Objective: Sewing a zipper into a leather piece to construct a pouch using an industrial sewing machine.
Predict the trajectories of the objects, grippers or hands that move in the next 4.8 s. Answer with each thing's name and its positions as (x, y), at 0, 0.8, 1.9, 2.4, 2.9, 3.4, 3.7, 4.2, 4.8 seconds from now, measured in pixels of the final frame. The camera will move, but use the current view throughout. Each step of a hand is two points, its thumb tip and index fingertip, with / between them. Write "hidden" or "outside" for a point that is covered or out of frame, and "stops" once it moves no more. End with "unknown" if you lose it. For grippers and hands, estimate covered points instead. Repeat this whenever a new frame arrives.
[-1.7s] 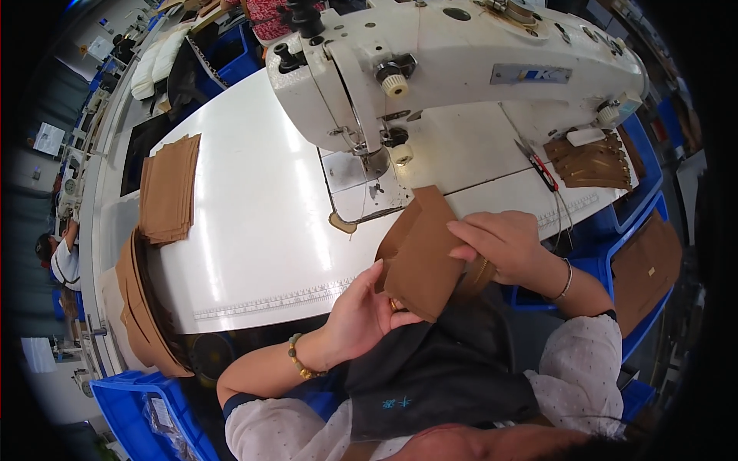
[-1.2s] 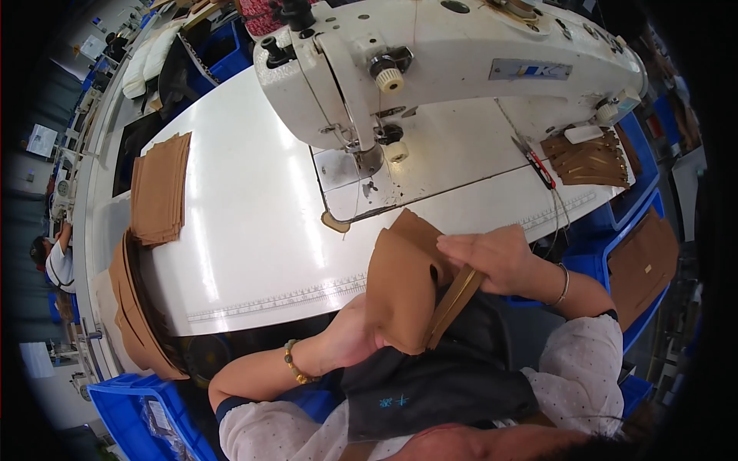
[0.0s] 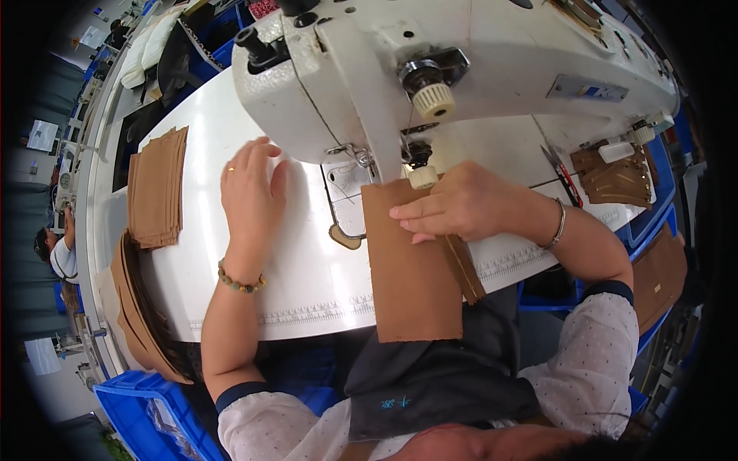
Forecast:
brown fabric lining piece: (412, 263) (413, 263) (420, 275) (423, 275) (423, 254) (413, 227) (416, 230) (423, 237) (419, 261)
brown zipper with gold teeth: (460, 259) (454, 255) (455, 257) (460, 262) (456, 237) hidden hidden hidden (411, 243)
left hand: (287, 165)/(279, 154) (378, 216)/(356, 201) (381, 239)/(381, 199) (385, 241)/(379, 194) (379, 218)/(369, 173) (387, 329)/(397, 309) (389, 327)/(401, 308) (393, 238)/(377, 177) (399, 255)/(373, 186)
right hand: (418, 241)/(412, 224) (410, 230)/(400, 206) (414, 210)/(410, 201) (419, 216)/(402, 206) (410, 194)/(400, 188) (431, 288)/(412, 277) (439, 316)/(425, 305) (422, 330)/(428, 309) (409, 240)/(416, 234)

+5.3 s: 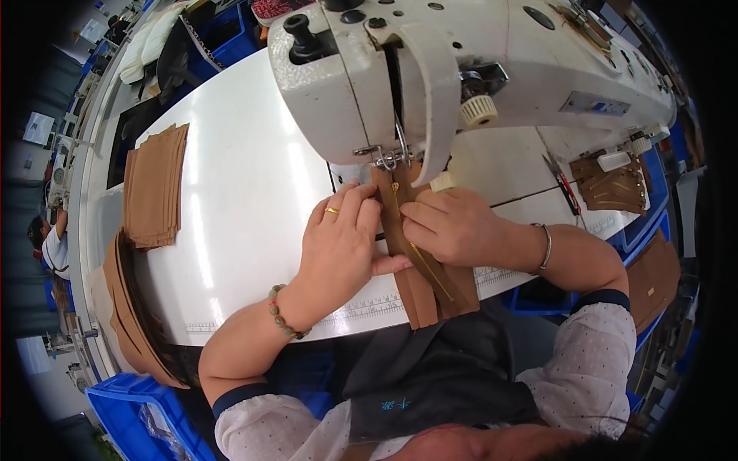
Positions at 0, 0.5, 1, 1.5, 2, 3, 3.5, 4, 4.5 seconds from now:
brown fabric lining piece: (424, 263) (428, 264) (428, 263) (427, 263) (429, 267) (432, 263) (434, 260) (434, 230) (439, 230)
brown zipper with gold teeth: (415, 245) (414, 246) (412, 246) (413, 247) (414, 248) (418, 244) (415, 239) (404, 234) (404, 237)
left hand: (401, 261)/(376, 206) (400, 262)/(389, 200) (395, 262)/(387, 200) (402, 261)/(385, 198) (407, 266)/(382, 196) (410, 261)/(385, 190) (409, 269)/(401, 207) (392, 262)/(408, 234) (402, 294)/(415, 265)
right hand: (425, 237)/(416, 225) (419, 233)/(411, 216) (413, 235)/(405, 210) (418, 233)/(409, 207) (414, 231)/(402, 207) (418, 227)/(409, 202) (425, 238)/(417, 209) (433, 318)/(420, 304) (437, 317)/(434, 312)

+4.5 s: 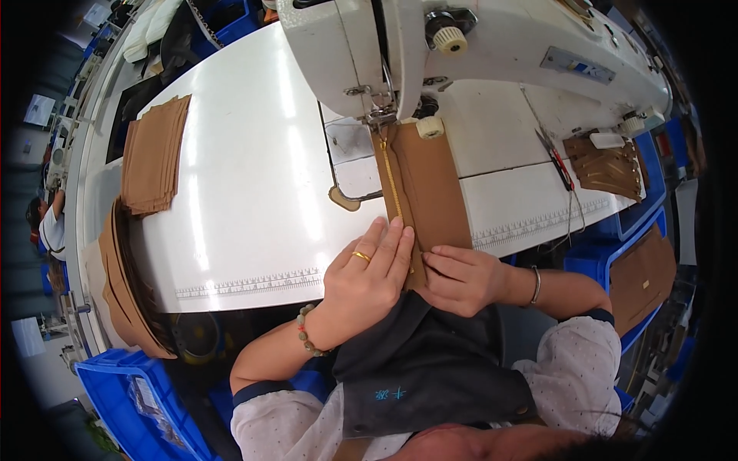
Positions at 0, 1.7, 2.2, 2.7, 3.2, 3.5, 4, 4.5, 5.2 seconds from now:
brown fabric lining piece: (431, 196) (428, 218) (434, 222) (438, 240) (453, 252) (457, 254) (457, 255) (456, 253) (463, 251)
brown zipper with gold teeth: (395, 202) (402, 203) (402, 204) (408, 239) (404, 239) (401, 238) (397, 238) (393, 226) (397, 221)
brown leather panel with slot: (121, 282) (111, 270) (98, 277) (334, 268) (365, 256) (370, 255) (369, 254) (366, 241) (369, 224)
left hand: (393, 259)/(406, 228) (120, 259)/(105, 261) (82, 281)/(77, 271) (357, 330)/(360, 262) (387, 217)/(374, 160) (386, 205)/(381, 157) (371, 190)/(377, 145) (367, 174)/(368, 137) (363, 187)/(368, 151)
right hand: (428, 285)/(425, 280) (407, 232)/(390, 163) (409, 231)/(393, 162) (407, 227)/(386, 164) (414, 207)/(395, 166) (411, 209)/(396, 169) (418, 197)/(401, 170) (416, 212)/(398, 171) (424, 209)/(397, 170)

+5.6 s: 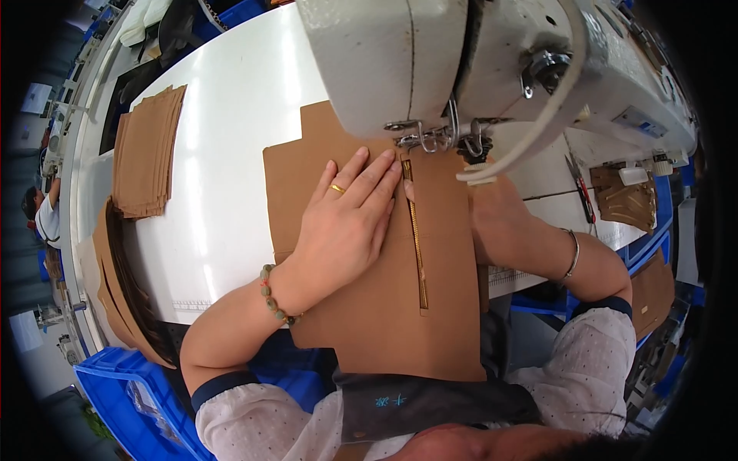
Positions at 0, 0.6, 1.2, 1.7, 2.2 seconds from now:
brown fabric lining piece: (483, 286) (485, 285) (484, 286) (484, 286) (485, 255)
left hand: (382, 202)/(394, 168) (383, 202)/(391, 176) (377, 203)/(394, 170) (384, 205)/(394, 166) (395, 213)/(394, 167)
right hand: (444, 227)/(421, 191) (439, 233)/(415, 185) (438, 234)/(415, 184) (440, 236)/(415, 187) (473, 188)/(473, 171)

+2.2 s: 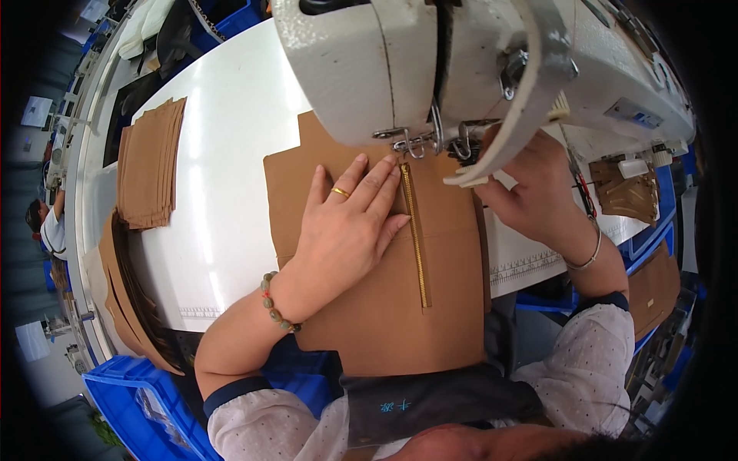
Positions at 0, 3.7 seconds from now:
left hand: (395, 217)/(391, 171) (408, 237)/(393, 166)

